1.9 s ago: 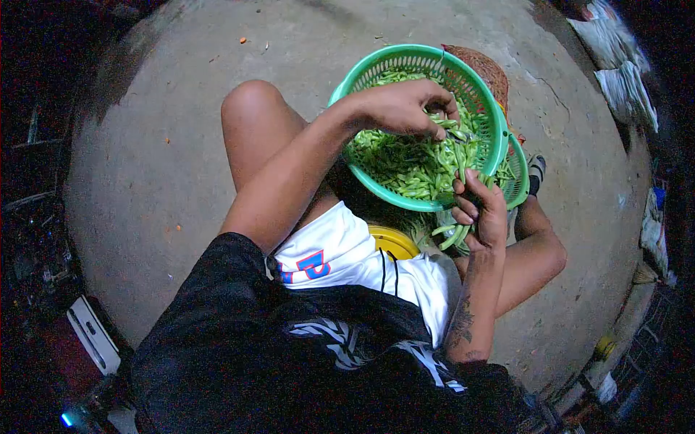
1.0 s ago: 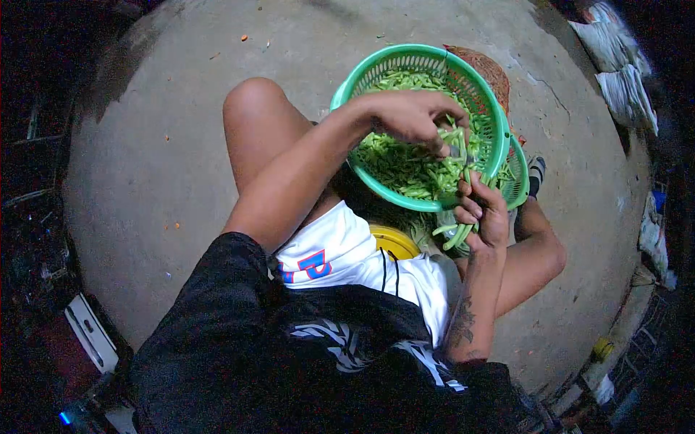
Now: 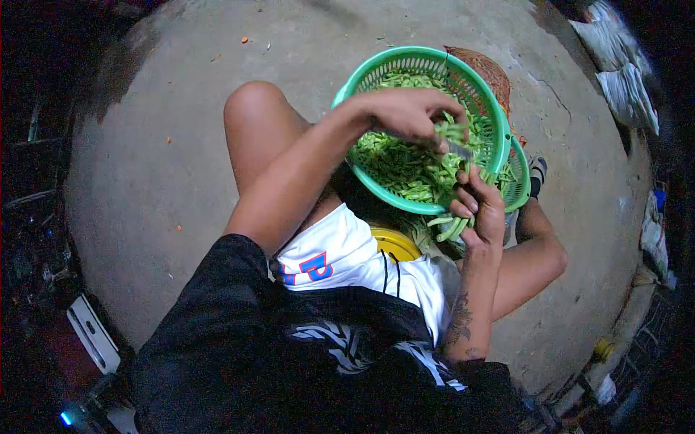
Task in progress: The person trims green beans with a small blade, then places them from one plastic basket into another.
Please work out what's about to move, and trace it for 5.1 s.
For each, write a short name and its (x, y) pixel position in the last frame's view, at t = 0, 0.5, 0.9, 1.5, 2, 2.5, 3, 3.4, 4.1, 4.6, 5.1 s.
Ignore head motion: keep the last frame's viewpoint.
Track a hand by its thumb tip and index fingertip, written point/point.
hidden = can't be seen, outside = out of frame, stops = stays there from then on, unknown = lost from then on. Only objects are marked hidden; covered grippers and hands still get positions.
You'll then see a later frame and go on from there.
small metal blade: (458, 150) (460, 150) (457, 135) (457, 147) (460, 146) (451, 127) (458, 148) (460, 157) (453, 137) (456, 156) (457, 131)
bunch of green beans: (459, 218) (458, 219) (458, 218) (453, 201) (461, 205) (470, 207) (471, 205) (470, 206) (469, 207) (466, 213) (466, 212)
left hand: (445, 154)/(462, 141) (449, 153)/(467, 140) (446, 141)/(464, 127) (444, 152)/(464, 142) (446, 152)/(461, 136) (434, 134)/(448, 122) (440, 146)/(459, 131) (445, 159)/(469, 140) (433, 141)/(454, 126) (440, 156)/(460, 139) (436, 140)/(455, 129)
right hand: (475, 170)/(470, 169) (475, 172)/(469, 169) (479, 166)/(467, 162) (469, 159)/(445, 153) (474, 172)/(453, 168) (478, 185)/(458, 181) (480, 181)/(459, 178) (477, 177)/(457, 173) (477, 175)/(460, 171) (475, 180)/(458, 180) (479, 179)/(462, 177)

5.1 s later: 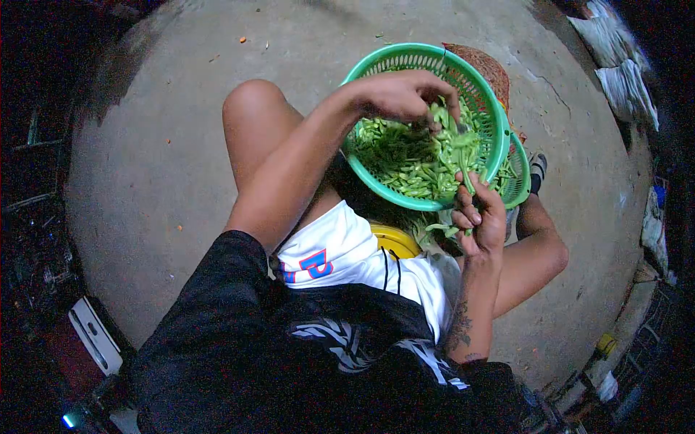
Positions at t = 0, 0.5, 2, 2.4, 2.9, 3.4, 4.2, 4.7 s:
small metal blade: (456, 128) (454, 155) (461, 164) (453, 131) (460, 155) (464, 147) (461, 153) (458, 153)
bunch of green beans: (466, 209) (463, 209) (461, 212) (466, 203) (461, 199) (466, 195) stops
left hand: (435, 138)/(454, 126) (440, 148)/(461, 135) (439, 164)/(465, 156) (433, 134)/(453, 122) (439, 156)/(461, 151) (442, 144)/(466, 132) (444, 149)/(467, 135) (443, 155)/(468, 136)
right hand: (478, 176)/(461, 174) (476, 173)/(461, 168) (475, 170)/(469, 169) (483, 159)/(460, 148) (451, 164)/(430, 163) (476, 178)/(458, 173) stops

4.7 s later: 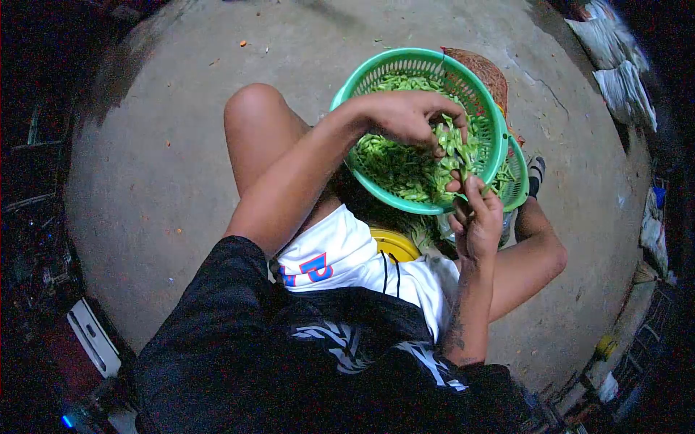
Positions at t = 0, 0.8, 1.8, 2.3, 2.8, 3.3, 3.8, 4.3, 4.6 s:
small metal blade: (456, 158) (465, 157) (463, 162) (464, 162) (448, 123) (451, 131) (452, 113) (504, 77) (492, 85)
bunch of green beans: (463, 200) (464, 204) (461, 210) (460, 211) (457, 216) (454, 212) (464, 220) (502, 263) (535, 230)
left hand: (442, 160)/(466, 142) (446, 156)/(469, 138) (448, 160)/(467, 140) (450, 164)/(469, 147) (440, 133)/(452, 120) (439, 138)/(460, 123) (447, 127)/(453, 104) (486, 108)/(482, 101) (468, 122)/(453, 94)
right hand: (474, 178)/(459, 174) (479, 175)/(463, 168) (476, 175)/(467, 169) (477, 174)/(465, 166) (479, 174)/(472, 172) (479, 168)/(468, 165) (499, 174)/(483, 154) (530, 247)/(520, 232) (552, 202)/(534, 198)

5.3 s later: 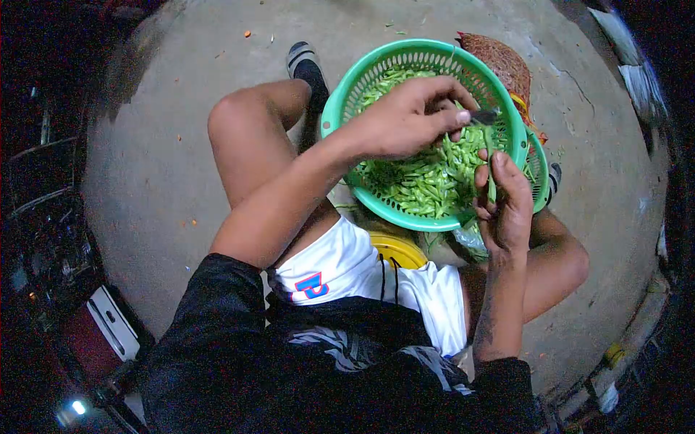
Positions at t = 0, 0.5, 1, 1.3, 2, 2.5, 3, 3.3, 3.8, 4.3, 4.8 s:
small metal blade: (482, 116) (476, 145) (471, 120) (486, 148) (477, 152) (483, 180) (474, 146) (477, 164) (484, 135) (478, 122) (481, 145)
bunch of green beans: (491, 187) (486, 196) (495, 202) (494, 205) (489, 212) (480, 228) (478, 229) (497, 173) (502, 161) (488, 168) (491, 174)
left hand: (466, 118)/(470, 113) (464, 146)/(471, 135) (462, 129)/(472, 118) (472, 152)/(486, 137) (466, 154)/(482, 144) (463, 170)/(480, 155) (459, 150)/(474, 134) (463, 166)/(493, 134) (471, 144)/(483, 120) (466, 131)/(472, 117) (468, 147)/(478, 126)
right hand: (500, 155)/(482, 152) (496, 187)/(477, 181) (507, 198)/(487, 186) (505, 197)/(486, 185) (503, 190)/(488, 180) (494, 184)/(482, 179) (493, 187)/(479, 175) (514, 174)/(515, 139) (520, 178)/(530, 149) (493, 178)/(485, 169) (499, 179)/(492, 171)

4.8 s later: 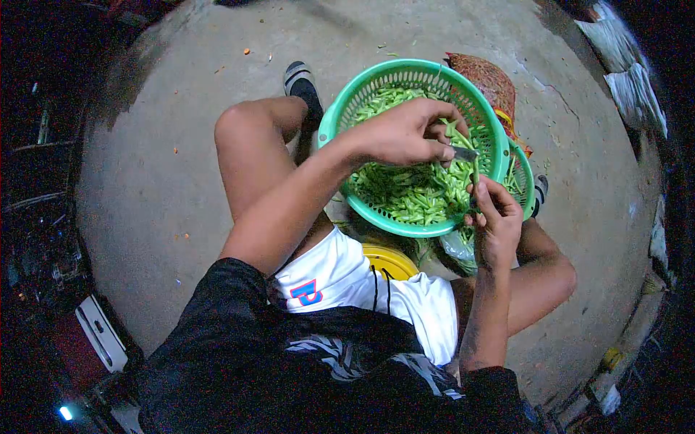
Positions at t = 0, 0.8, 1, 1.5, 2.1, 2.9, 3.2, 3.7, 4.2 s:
small metal blade: (464, 154) (462, 170) (460, 164) (450, 146) (463, 183) (453, 161) (446, 146) (426, 136) (450, 127)
bunch of green beans: (475, 181) (470, 178) (469, 173) (468, 176) (468, 185) (459, 171) (467, 173) hidden hidden
left hand: (451, 156)/(461, 137) (444, 164)/(465, 150) (441, 164)/(464, 145) (437, 149)/(456, 135) (439, 179)/(466, 166) (441, 168)/(459, 152) (434, 148)/(456, 138) (409, 132)/(442, 100) (438, 128)/(459, 98)
right hand: (482, 185)/(476, 179) (475, 183)/(471, 176) (473, 180)/(468, 174) (473, 188)/(468, 182) (471, 184)/(468, 180) (463, 180)/(460, 171) (476, 184)/(475, 171) (519, 164)/(520, 158) (474, 176)/(487, 169)

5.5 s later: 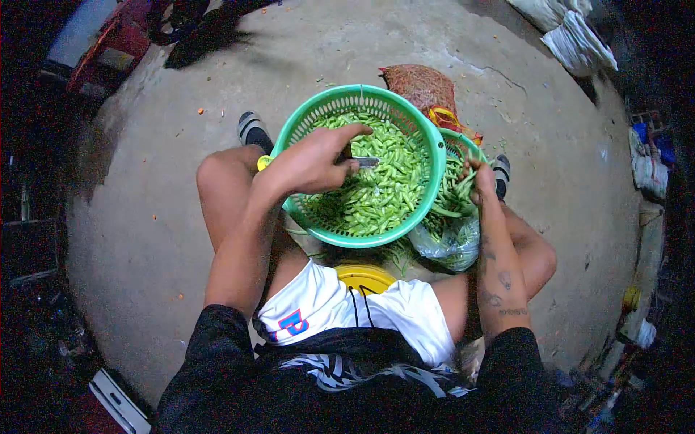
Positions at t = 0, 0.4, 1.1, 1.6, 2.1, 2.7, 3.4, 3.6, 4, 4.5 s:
small metal blade: (365, 162) (396, 138) (379, 152) (378, 158) (375, 152) (377, 163) (385, 171) (385, 172) (380, 170) (382, 180)
bunch of green beans: (469, 182) (456, 173) (419, 203) (420, 211) (419, 210) (418, 213) (419, 218) stops
left hand: (354, 166)/(368, 132) (385, 151)/(397, 126) (369, 166)/(377, 151) (370, 170)/(383, 152) (364, 163)/(373, 143) (370, 174)/(381, 154) (371, 182)/(383, 159) (368, 182)/(379, 162) (367, 177)/(382, 159) (368, 182)/(382, 165)
right hand: (470, 158)/(465, 161) (453, 141)/(434, 147) (419, 184)/(403, 188) (422, 192)/(406, 194) (418, 190)/(404, 191) (416, 189)/(400, 191) (412, 191)/(398, 195) stops

